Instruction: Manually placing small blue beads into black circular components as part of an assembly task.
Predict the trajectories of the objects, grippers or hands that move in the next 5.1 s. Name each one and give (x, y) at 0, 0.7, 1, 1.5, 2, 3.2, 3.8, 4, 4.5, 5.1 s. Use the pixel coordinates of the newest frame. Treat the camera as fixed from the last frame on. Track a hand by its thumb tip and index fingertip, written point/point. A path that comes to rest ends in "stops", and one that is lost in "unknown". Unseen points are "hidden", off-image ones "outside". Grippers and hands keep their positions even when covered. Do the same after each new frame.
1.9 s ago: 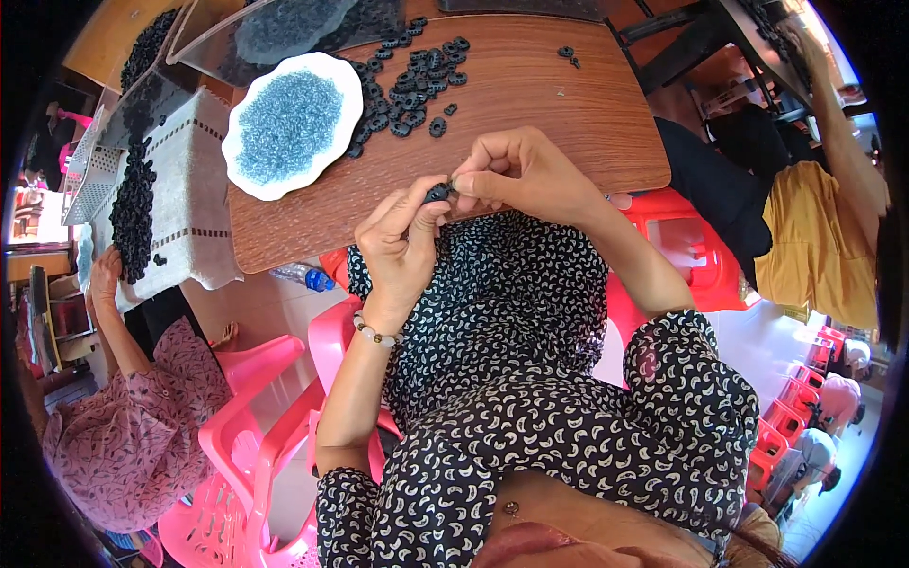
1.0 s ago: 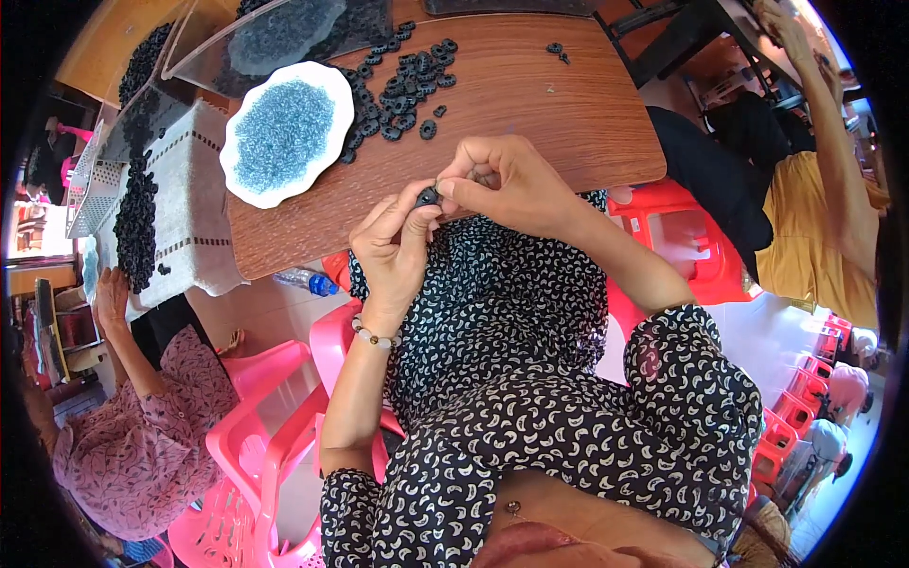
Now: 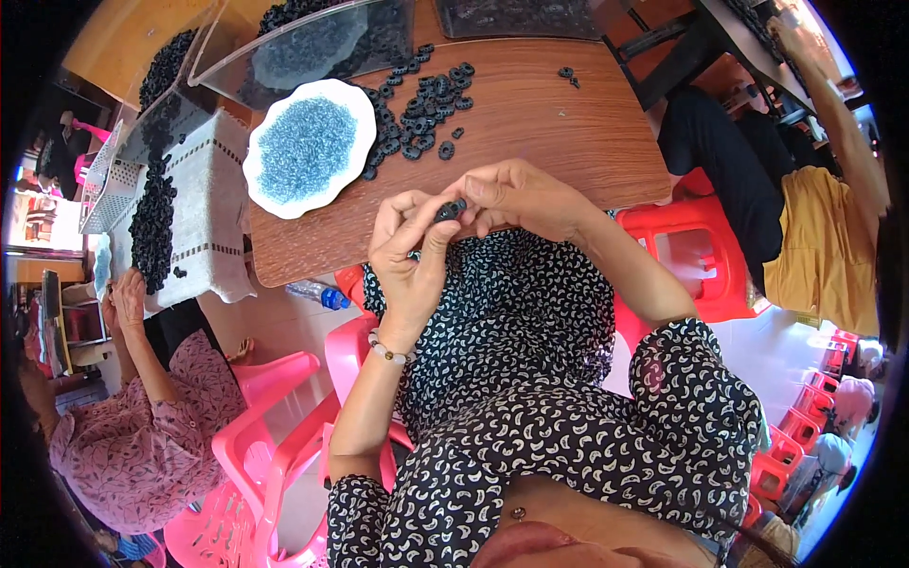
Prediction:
black oval ring component: (449, 212) (457, 219) (460, 225) (451, 210) (455, 187) hidden hidden hidden hidden hidden
black oval ring component: (463, 102) (463, 102) (463, 102) (463, 102) (463, 102) (465, 103) (450, 195) (450, 204) (421, 190) (429, 189)
left hand: (457, 221)/(449, 194) (466, 228)/(456, 201) (466, 231)/(459, 206) (465, 230)/(444, 198) (459, 222)/(441, 192) (450, 213)/(447, 206) (448, 207)/(435, 178) (454, 212)/(445, 179) (426, 197)/(423, 175) (431, 194)/(427, 179)
right hand: (465, 185)/(439, 206) (477, 197)/(434, 225) (478, 207)/(447, 233) (472, 161)/(449, 216) (457, 184)/(459, 200) (471, 106)/(473, 96) (468, 200)/(454, 178) (467, 211)/(450, 189) (410, 153)/(406, 142) (337, 114)/(350, 106)

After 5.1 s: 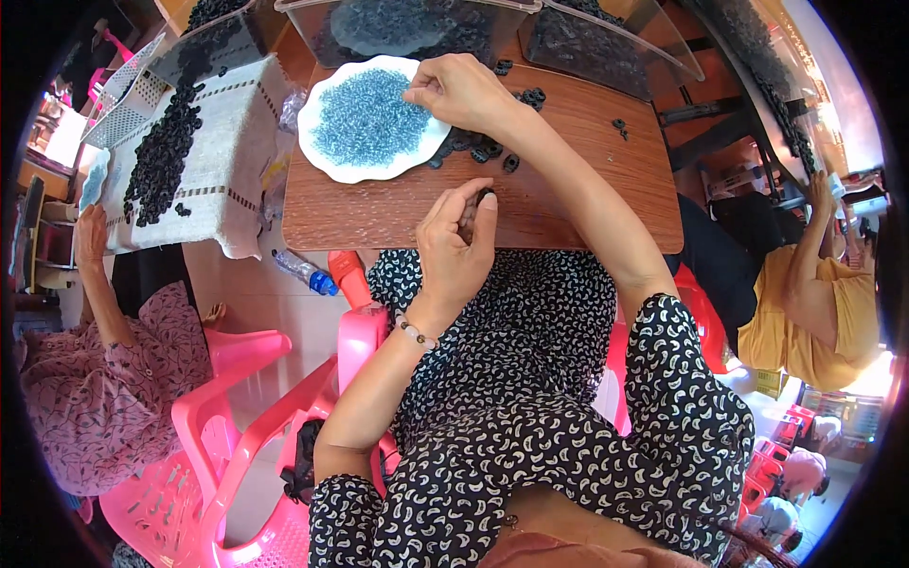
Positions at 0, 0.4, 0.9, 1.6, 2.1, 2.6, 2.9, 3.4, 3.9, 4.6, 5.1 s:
black oval ring component: (484, 195) (481, 192) (481, 189) (485, 199) (493, 206) (480, 197) (486, 199) (488, 201) (495, 205) (498, 211) (499, 213)
small black insert piece: (521, 150) (521, 150) (521, 150) (521, 150) (521, 150) (521, 150) (519, 151) (528, 177) (511, 199) (507, 209) (507, 213)
left hand: (490, 199)/(486, 184) (491, 198)/(486, 178) (486, 200)/(481, 179) (484, 209)/(485, 184) (490, 214)/(492, 190) (482, 208)/(481, 180) (489, 208)/(490, 184) (488, 211)/(490, 187) (497, 215)/(497, 190) (492, 221)/(497, 199) (498, 223)/(502, 200)
right hand: (408, 96)/(421, 93) (406, 81)/(405, 80) (417, 88)/(410, 84) (504, 193)/(496, 181) (512, 206)/(503, 191) (543, 145)/(537, 131) (528, 155)/(517, 147) (535, 181)/(524, 167) (521, 198)/(511, 194) (520, 207)/(515, 205) (517, 211)/(516, 212)

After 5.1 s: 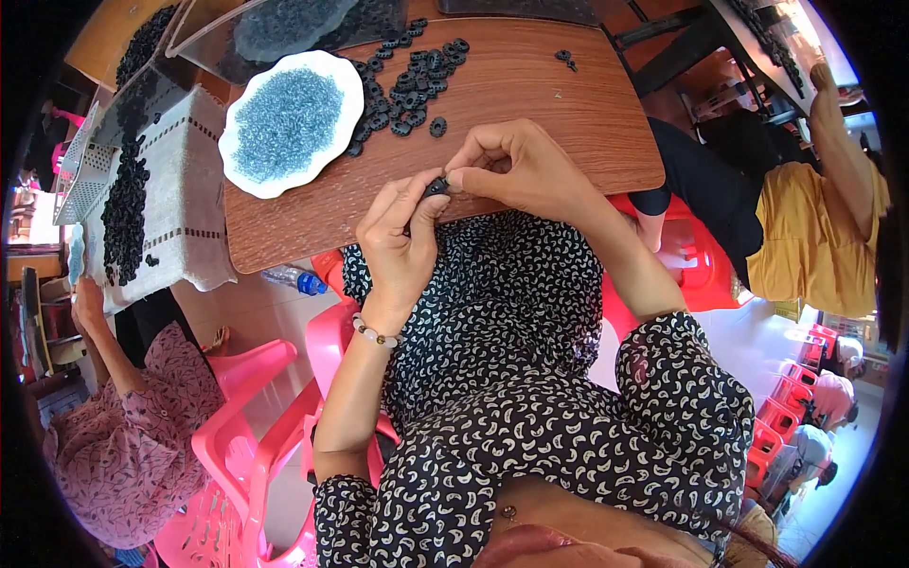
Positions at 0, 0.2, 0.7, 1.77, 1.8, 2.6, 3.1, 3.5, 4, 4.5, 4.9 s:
right hand: (454, 179)/(457, 178) (451, 182)/(458, 181) (451, 181)/(459, 182) (456, 183)/(461, 181) (456, 183)/(461, 181) (453, 186)/(462, 187) (454, 180)/(459, 179) (456, 158)/(440, 177) (467, 174)/(427, 199) (462, 166)/(428, 206) (451, 157)/(439, 194)

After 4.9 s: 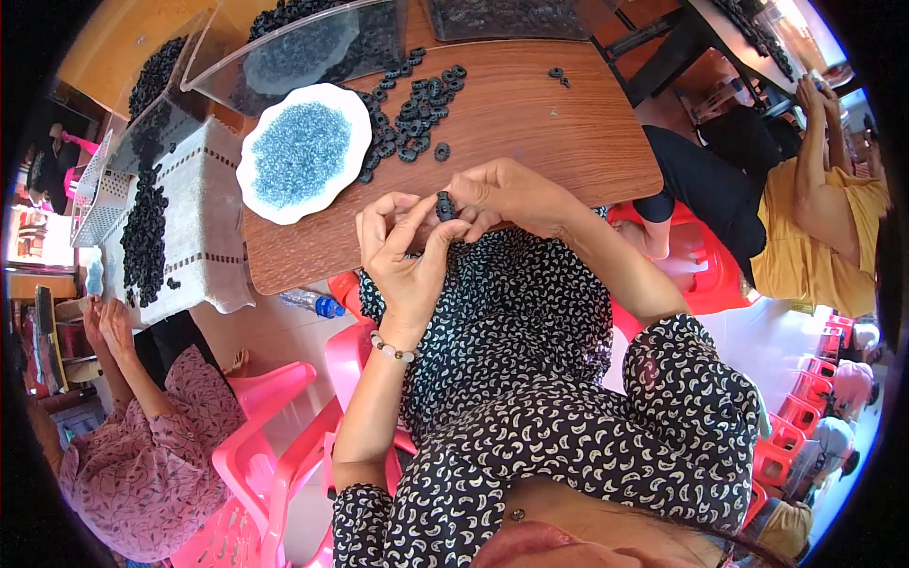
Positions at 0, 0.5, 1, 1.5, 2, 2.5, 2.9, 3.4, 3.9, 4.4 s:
black oval ring component: (445, 206) (457, 107) hidden hidden hidden hidden hidden hidden hidden hidden
black oval ring component: (442, 152) (442, 152) (442, 152) (440, 153) (439, 192) (423, 205) (397, 198) (383, 199) stops
left hand: (454, 225)/(433, 199) (445, 211)/(442, 194) (450, 218)/(447, 213) (445, 215)/(442, 212) (440, 210)/(433, 181) (439, 207)/(425, 179) (413, 203)/(405, 185) (407, 198)/(389, 185) stops
right hand: (454, 181)/(447, 216) (458, 100)/(453, 130) (459, 21)/(446, 34) (451, 159)/(452, 144) (446, 200)/(451, 184) (435, 200)/(439, 187) (362, 150)/(366, 139) (330, 169)/(328, 161) (332, 152)/(332, 149) (337, 177)/(345, 165)

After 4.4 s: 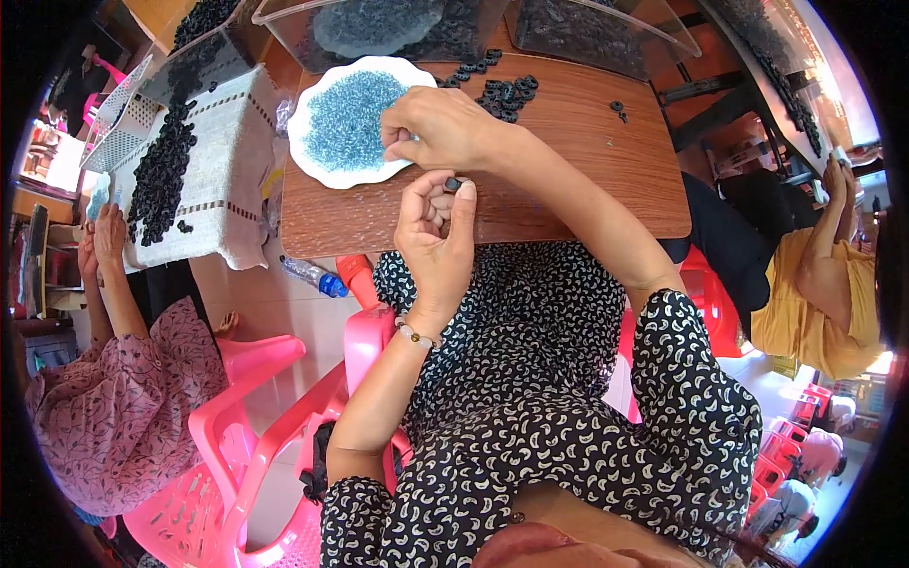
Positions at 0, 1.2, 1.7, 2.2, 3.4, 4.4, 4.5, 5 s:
black oval ring component: (452, 185) (467, 182) (468, 184) (476, 188) (495, 195) stops
left hand: (468, 190)/(450, 175) (457, 190)/(458, 167) (457, 194)/(457, 167) (466, 201)/(464, 174) (495, 210)/(478, 174) (495, 213)/(489, 182) stops
right hand: (394, 153)/(403, 143) (514, 180)/(505, 197) (501, 195)/(490, 205) (496, 193)/(488, 201) (505, 200)/(489, 190) (526, 102)/(521, 94) (521, 101)/(518, 94) (517, 108)/(517, 101)

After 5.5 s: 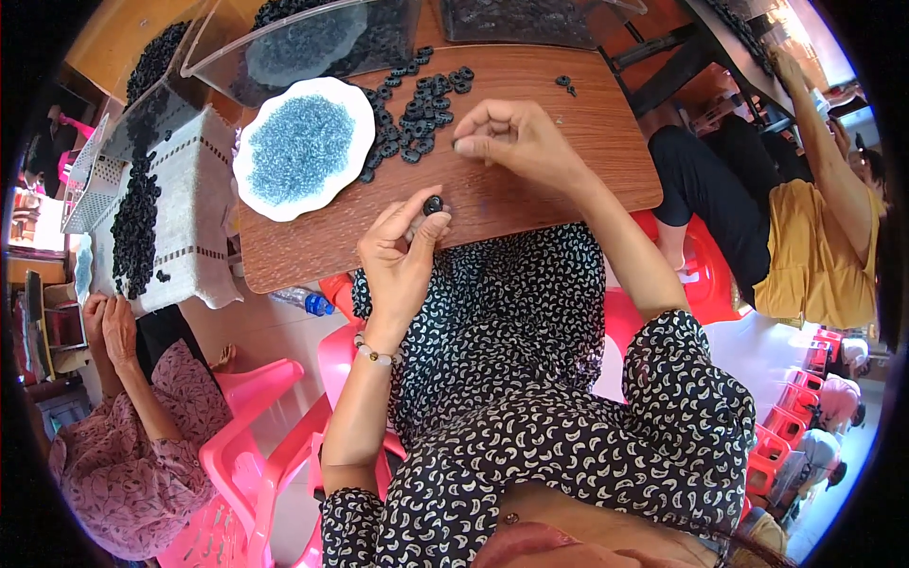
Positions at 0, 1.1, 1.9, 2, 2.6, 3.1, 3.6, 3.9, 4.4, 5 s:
black oval ring component: (433, 206) (448, 219) (449, 217) (448, 216) (457, 220) (461, 233) (449, 214) (451, 212) hidden hidden
small black insert piece: (456, 143) (455, 210) (461, 211) (462, 211) (467, 212) hidden hidden hidden hidden hidden
left hand: (447, 215)/(440, 188) (455, 225)/(455, 202) (453, 225)/(451, 203) (453, 223)/(450, 201) (461, 229)/(459, 203) (465, 237)/(466, 213) (462, 236)/(443, 206) (462, 231)/(443, 200) (453, 219)/(446, 202) (452, 214)/(449, 207)
right hand: (460, 144)/(461, 142) (468, 212)/(469, 208) (466, 215)/(467, 211) (465, 211)/(459, 203) (479, 191)/(443, 233) (470, 216)/(442, 241) (484, 166)/(450, 228) (456, 209)/(454, 233) outside (473, 65)/(472, 60)

